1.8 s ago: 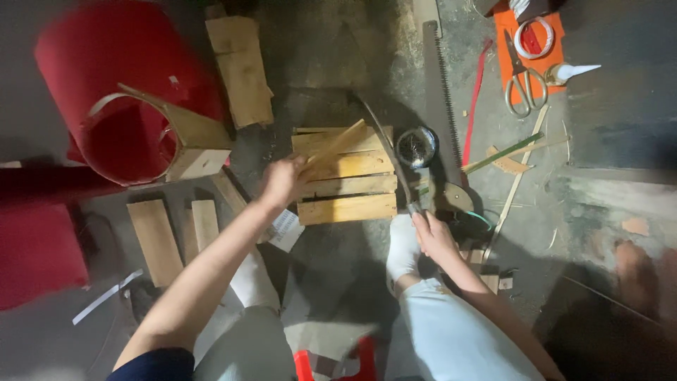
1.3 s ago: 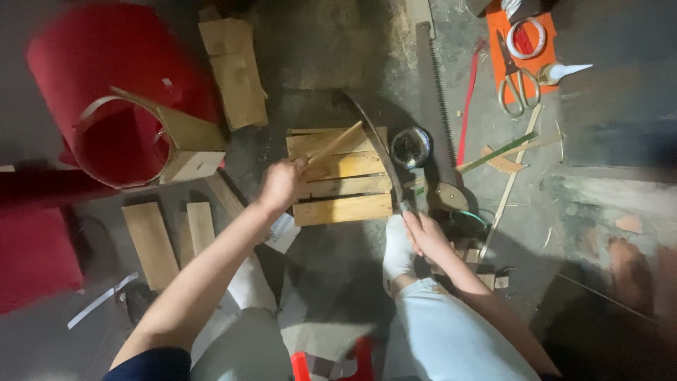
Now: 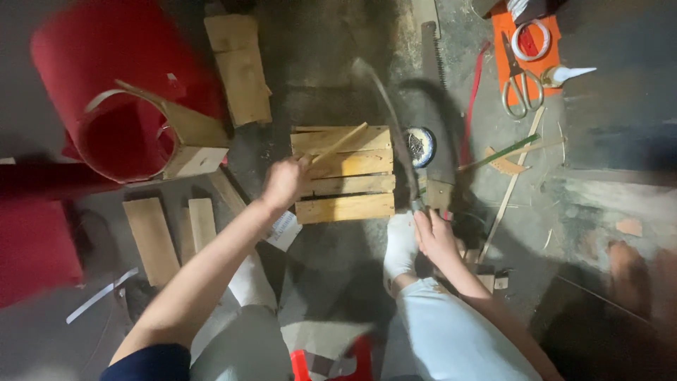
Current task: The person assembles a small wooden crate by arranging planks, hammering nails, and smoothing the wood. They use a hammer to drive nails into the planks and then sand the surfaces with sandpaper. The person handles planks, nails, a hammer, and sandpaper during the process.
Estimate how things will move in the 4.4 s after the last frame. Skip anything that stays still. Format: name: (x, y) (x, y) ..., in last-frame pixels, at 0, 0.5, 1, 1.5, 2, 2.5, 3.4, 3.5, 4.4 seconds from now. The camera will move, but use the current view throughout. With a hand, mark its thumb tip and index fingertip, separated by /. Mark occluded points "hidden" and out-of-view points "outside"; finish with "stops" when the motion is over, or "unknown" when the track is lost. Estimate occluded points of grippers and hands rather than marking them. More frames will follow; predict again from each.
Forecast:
short yellowish wooden plank: (334, 147) (334, 149) (334, 149) (335, 175) (295, 160) (215, 154) (231, 165) (247, 170) (323, 185)
curved hooked machete: (401, 148) (400, 146) (402, 145) (432, 166) (475, 176) (465, 175) stops
sandpaper piece with blue lettering: (284, 230) (284, 230) (284, 230) (284, 230) (284, 230) (284, 230) (278, 235) (280, 234) (338, 185)
left hand: (301, 171)/(308, 163) (302, 174)/(309, 164) (308, 173)/(310, 163) (320, 203)/(319, 197) (279, 190)/(276, 171) (214, 175)/(214, 164) (231, 181)/(237, 165) (255, 182)/(258, 175) (323, 210)/(320, 182)
right hand: (418, 212)/(417, 230) (422, 215)/(422, 227) (423, 214)/(420, 225) (439, 223)/(434, 233) (474, 230)/(485, 232) (308, 226)/(306, 217) (295, 241)/(284, 231) (291, 239)/(286, 233) (345, 188)/(363, 161)

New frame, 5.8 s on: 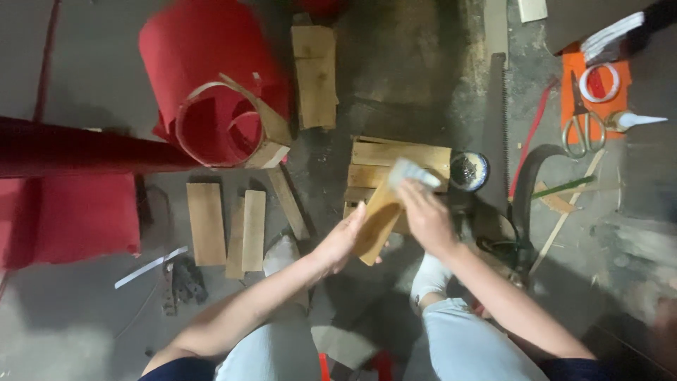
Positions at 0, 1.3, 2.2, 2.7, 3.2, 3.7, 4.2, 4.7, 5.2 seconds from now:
short yellowish wooden plank: (383, 217) (388, 202) (389, 213) (383, 208) (380, 188) (380, 193) (362, 158) (373, 124) (416, 177)
sandpaper piece with blue lettering: (413, 178) (388, 200) (415, 176) (385, 201) (394, 193) (411, 165) (365, 192) (412, 113) (445, 143)
left hand: (368, 201)/(384, 206) (371, 206)/(389, 203) (383, 213)/(392, 213) (371, 204)/(382, 210) (364, 191)/(376, 185) (372, 199)/(365, 172) (346, 169)/(342, 148) (355, 136)/(338, 104) (400, 202)/(381, 156)
right hand: (403, 200)/(396, 188) (392, 212)/(381, 201) (420, 186)/(406, 168) (392, 205)/(380, 195) (410, 204)/(393, 188) (414, 182)/(403, 163) (384, 205)/(352, 192) (428, 155)/(406, 115) (453, 203)/(445, 162)

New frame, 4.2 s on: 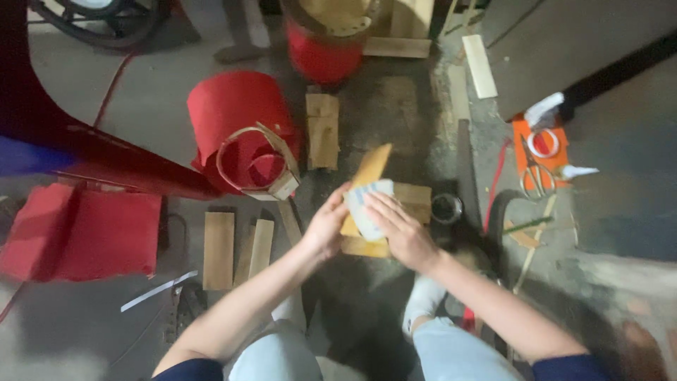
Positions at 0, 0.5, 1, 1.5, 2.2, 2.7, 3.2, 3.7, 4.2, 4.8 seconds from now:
short yellowish wooden plank: (364, 190) (377, 155) (406, 180) (404, 212) (410, 225) (404, 245) (386, 233) (399, 240) (392, 229) (394, 243)
sandpaper piece with blue lettering: (369, 207) (404, 142) (424, 161) (414, 202) (406, 202) (451, 179) (386, 230) (450, 181) (397, 217) (429, 189)
left hand: (352, 198)/(348, 184) (366, 160)/(352, 143) (397, 191)/(384, 169) (386, 224)/(410, 232) (395, 216)/(417, 239) (387, 235)/(408, 262) (367, 224)/(393, 251) (379, 232)/(400, 255) (376, 225)/(392, 244) (379, 227)/(398, 244)
right hand: (383, 220)/(359, 206) (413, 169)/(400, 142) (431, 203)/(424, 174) (411, 210)/(413, 196) (392, 243)/(401, 206) (444, 206)/(433, 184) (376, 257)/(374, 232) (433, 207)/(434, 185) (392, 236)/(376, 218) (425, 219)/(410, 196)

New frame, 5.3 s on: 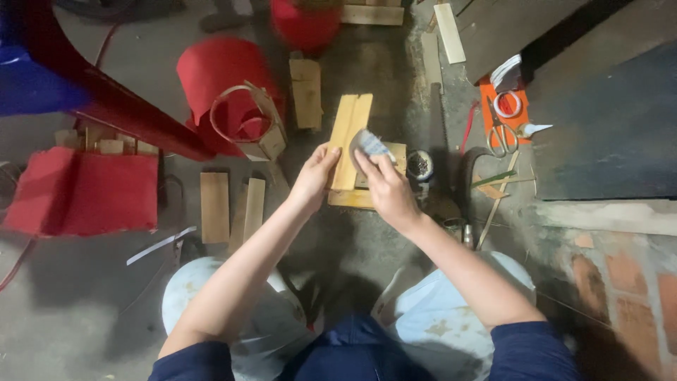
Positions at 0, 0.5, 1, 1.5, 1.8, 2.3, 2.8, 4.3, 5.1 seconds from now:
short yellowish wooden plank: (348, 142) (357, 139) (332, 131) (318, 125) (323, 125) (304, 137) (300, 136) (297, 149) (320, 145)
sandpaper piece with blue lettering: (369, 150) (381, 133) (365, 148) (351, 171) (344, 178) (339, 185) (372, 157) (341, 176) (359, 163)
left hand: (338, 148)/(340, 144) (340, 148)/(346, 140) (333, 142)/(337, 136) (313, 127)/(306, 113) (319, 124)/(314, 111) (292, 133)/(294, 134) (284, 132)/(288, 132) (281, 128)/(305, 144) (313, 127)/(320, 151)
right hand: (368, 172)/(356, 155) (385, 160)/(381, 150) (374, 169)/(356, 152) (365, 187)/(343, 172) (347, 194)/(329, 185) (342, 194)/(339, 187) (394, 176)/(386, 171) (357, 190)/(346, 183) (374, 181)/(370, 169)

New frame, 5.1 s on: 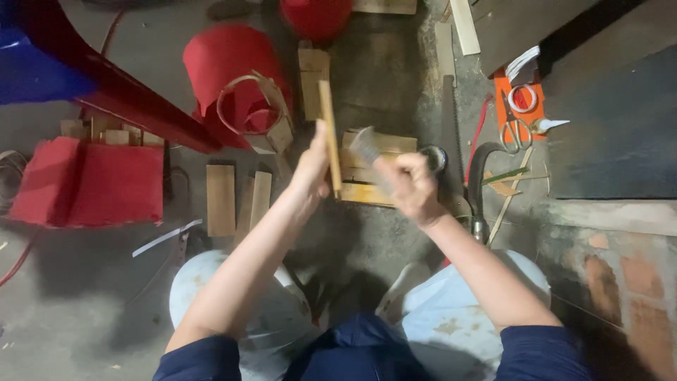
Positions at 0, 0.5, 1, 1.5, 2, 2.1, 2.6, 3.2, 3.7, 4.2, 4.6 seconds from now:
short yellowish wooden plank: (330, 138) (356, 147) (360, 155) (365, 160) (366, 142) (366, 138) (371, 152) (370, 164) (370, 154) (370, 162) (359, 165)
sandpaper piece with blue lettering: (370, 157) (352, 176) (381, 142) (377, 151) (390, 133) (370, 159) (364, 169) (419, 117) (358, 183) (397, 135) (407, 121)
left hand: (324, 119)/(329, 144) (350, 147)/(353, 144) (359, 150)/(362, 147) (362, 158)/(365, 149) (360, 149)/(366, 129) (354, 136)/(368, 139) (358, 139)/(374, 156) (364, 142)/(386, 161) (354, 137)/(372, 156) (363, 143)/(383, 164) (363, 150)/(376, 152)
right hand: (386, 176)/(382, 164) (360, 190)/(357, 188) (395, 154)/(388, 142) (389, 163)/(376, 154) (406, 152)/(388, 138) (389, 169)/(375, 161) (375, 184)/(360, 177) (424, 141)/(413, 125) (369, 196)/(351, 191) (396, 158)/(399, 139) (415, 141)/(407, 126)

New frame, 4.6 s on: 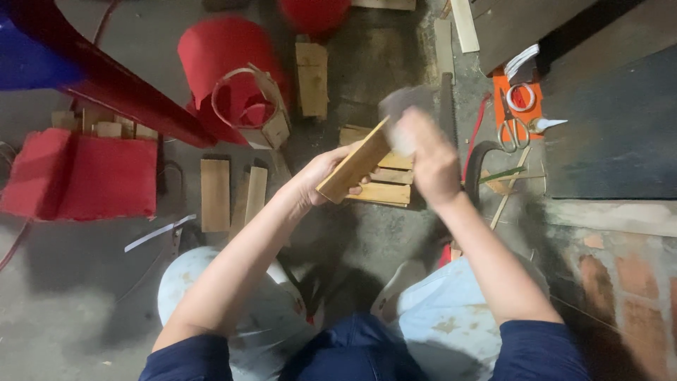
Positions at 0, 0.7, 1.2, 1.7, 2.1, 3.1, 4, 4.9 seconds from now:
short yellowish wooden plank: (358, 161) (362, 147) (363, 164) (361, 163) (367, 159) (374, 171) (361, 142) (351, 121)
sandpaper piece with blue lettering: (407, 116) (353, 174) (394, 125) (389, 132) (360, 172) (400, 121) (373, 142) (368, 147)
left hand: (362, 145)/(375, 148) (363, 153)/(367, 154) (371, 149)/(374, 155) (364, 152)/(369, 154) (361, 152)/(363, 155) (380, 167)/(384, 147) (351, 130)/(359, 126) (345, 128)/(350, 124)
right hand: (415, 137)/(407, 122) (365, 188)/(348, 183) (407, 143)/(393, 130) (400, 155)/(393, 144) (376, 183)/(364, 174) (411, 135)/(398, 125) (390, 159)/(371, 153) (380, 166)/(366, 155)

